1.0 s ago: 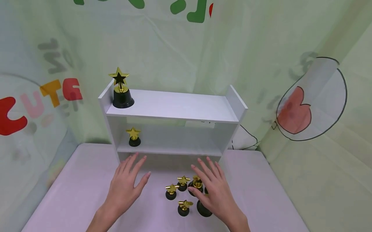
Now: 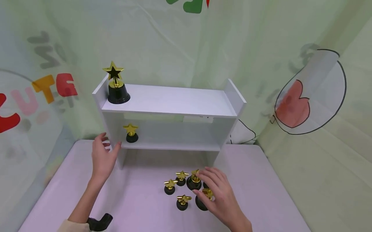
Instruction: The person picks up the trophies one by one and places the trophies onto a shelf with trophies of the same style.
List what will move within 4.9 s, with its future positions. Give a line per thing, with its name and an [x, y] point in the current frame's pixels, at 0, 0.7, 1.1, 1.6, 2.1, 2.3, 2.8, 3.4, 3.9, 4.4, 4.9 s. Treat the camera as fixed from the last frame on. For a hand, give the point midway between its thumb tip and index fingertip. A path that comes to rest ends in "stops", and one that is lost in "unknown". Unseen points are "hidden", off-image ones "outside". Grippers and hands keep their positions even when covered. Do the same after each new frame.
large gold star trophy with black base: [204, 198] [204, 198] [204, 198] [204, 198] [207, 194] [206, 194] [206, 194] [206, 195] [208, 197] [208, 196] [202, 186]
right hand: [202, 183] [207, 189] [218, 191] [221, 196] [217, 199] [216, 198] [215, 197] [214, 198] [216, 202] [217, 202] [213, 194]

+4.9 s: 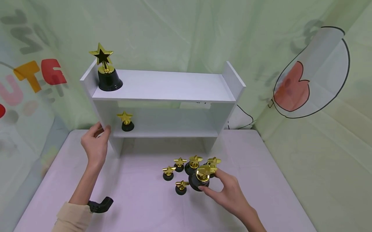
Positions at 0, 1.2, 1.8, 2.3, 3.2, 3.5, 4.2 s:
large gold star trophy with black base: [201, 177] [187, 145] [175, 119] [161, 95] [142, 77] stops
right hand: [211, 181] [195, 149] [183, 126] [168, 102] [149, 83] [148, 82] [160, 82]

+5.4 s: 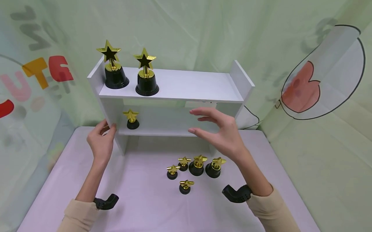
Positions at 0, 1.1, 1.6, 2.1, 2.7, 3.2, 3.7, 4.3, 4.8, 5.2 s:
right hand: [200, 122] [222, 150] [230, 155] [229, 161] [223, 166] stops

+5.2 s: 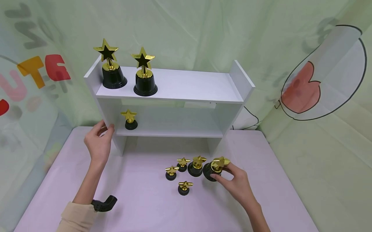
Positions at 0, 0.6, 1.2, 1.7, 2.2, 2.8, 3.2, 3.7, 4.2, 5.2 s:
large gold star trophy with black base: [214, 169] [211, 166] [206, 160] [202, 153] [200, 147] [197, 136] [196, 123] [192, 106] [190, 89] [179, 76]
right hand: [223, 169] [220, 167] [214, 162] [212, 156] [209, 150] [206, 140] [205, 129] [201, 112] [197, 94] [186, 80]

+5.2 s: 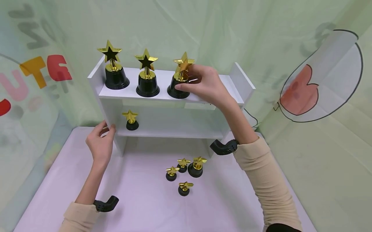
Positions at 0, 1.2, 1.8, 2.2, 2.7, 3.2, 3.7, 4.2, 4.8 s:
right hand: [188, 82] [197, 81] [210, 91] [220, 105] [224, 129] [216, 150] [212, 157] [210, 161] [206, 165]

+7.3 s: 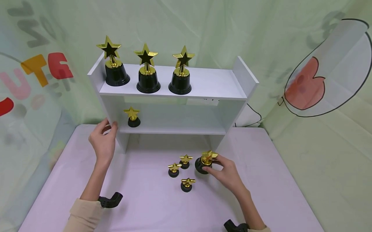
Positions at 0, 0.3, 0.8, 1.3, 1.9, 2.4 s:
large gold star trophy with black base: [205, 162] [206, 161] [208, 158] [211, 153] [214, 147] [216, 137]
right hand: [213, 163] [214, 162] [217, 160] [220, 156] [222, 149] [225, 139]

